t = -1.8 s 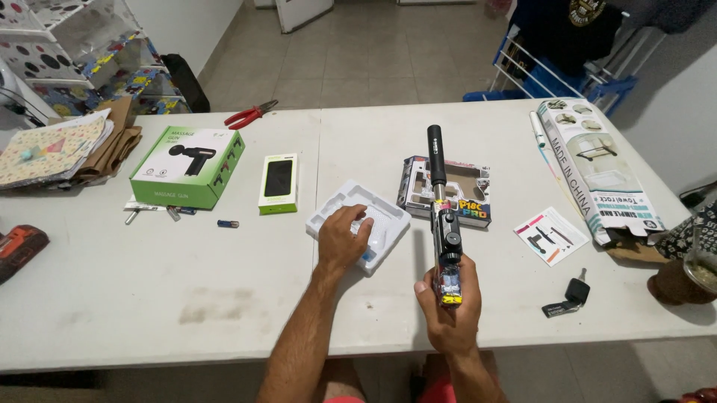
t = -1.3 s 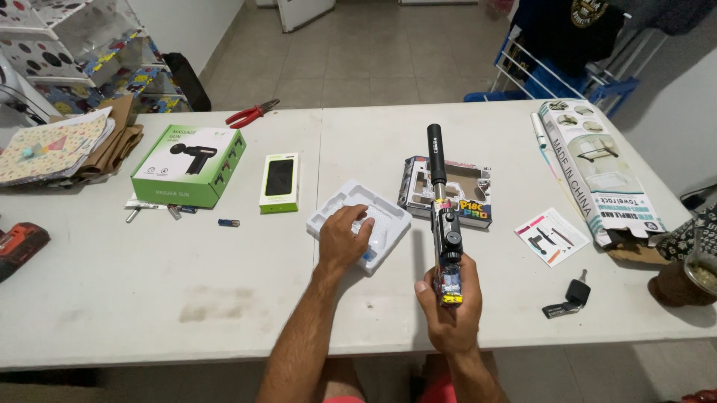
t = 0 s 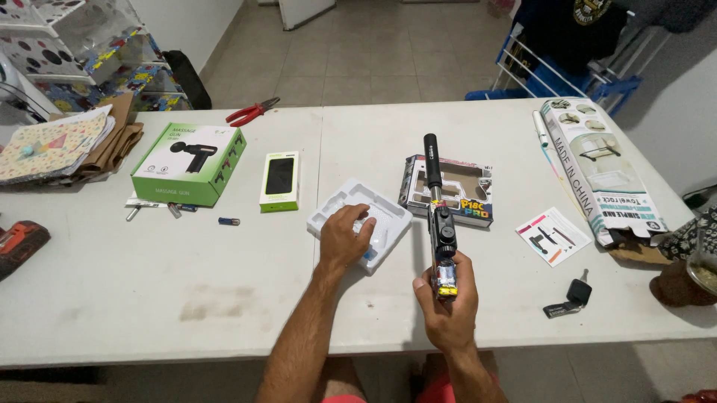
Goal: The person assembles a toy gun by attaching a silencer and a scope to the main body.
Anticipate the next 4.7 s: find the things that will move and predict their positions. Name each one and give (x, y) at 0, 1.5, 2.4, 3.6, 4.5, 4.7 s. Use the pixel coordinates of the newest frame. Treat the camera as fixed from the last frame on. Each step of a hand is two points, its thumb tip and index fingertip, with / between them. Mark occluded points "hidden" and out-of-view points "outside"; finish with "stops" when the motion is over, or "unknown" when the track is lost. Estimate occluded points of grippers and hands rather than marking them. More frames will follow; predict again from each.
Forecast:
colorful toy gun with silencer and scope: (443, 236) (407, 257) (367, 285) (422, 197) (416, 207) (416, 205)
left hand: (371, 220)/(368, 210) (364, 231)/(361, 199) (346, 209)/(351, 220) (415, 274)/(434, 238) (421, 288)/(431, 274) (421, 284)/(431, 269)
right hand: (419, 279)/(434, 260) (399, 304)/(410, 274) (384, 328)/(383, 284) (400, 231)/(418, 209) (397, 253)/(414, 225) (398, 252)/(413, 225)

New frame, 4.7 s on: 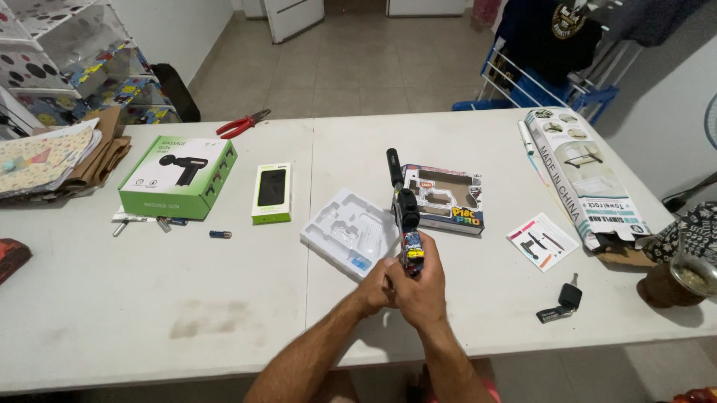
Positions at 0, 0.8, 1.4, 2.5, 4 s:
colorful toy gun with silencer and scope: (407, 216) (409, 214) (411, 212) (417, 223) (425, 245)
left hand: (414, 295)/(423, 279) (418, 295)/(427, 271) (425, 294)/(425, 279) (417, 305)/(422, 284) (387, 246)/(379, 224)
right hand: (390, 263)/(405, 236) (389, 253)/(407, 230) (392, 251)/(409, 229) (396, 262)/(412, 235) (440, 273)/(430, 293)

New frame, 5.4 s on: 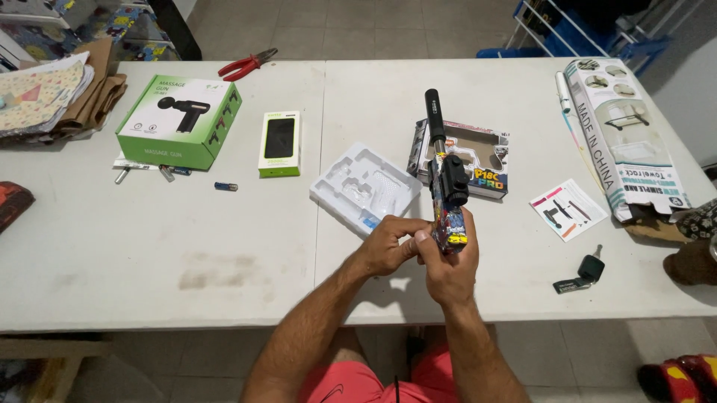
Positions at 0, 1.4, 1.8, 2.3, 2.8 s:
colorful toy gun with silencer and scope: (446, 193) (440, 153) (417, 191) (415, 198) (413, 200)
left hand: (427, 239)/(432, 252) (377, 179)/(373, 170) (388, 194)/(383, 182) (390, 202)/(385, 191) (387, 202)/(384, 195)
right hand: (420, 232)/(434, 211) (445, 184)/(435, 172) (439, 201)/(414, 206) (455, 199)/(408, 213) (425, 218)/(415, 229)

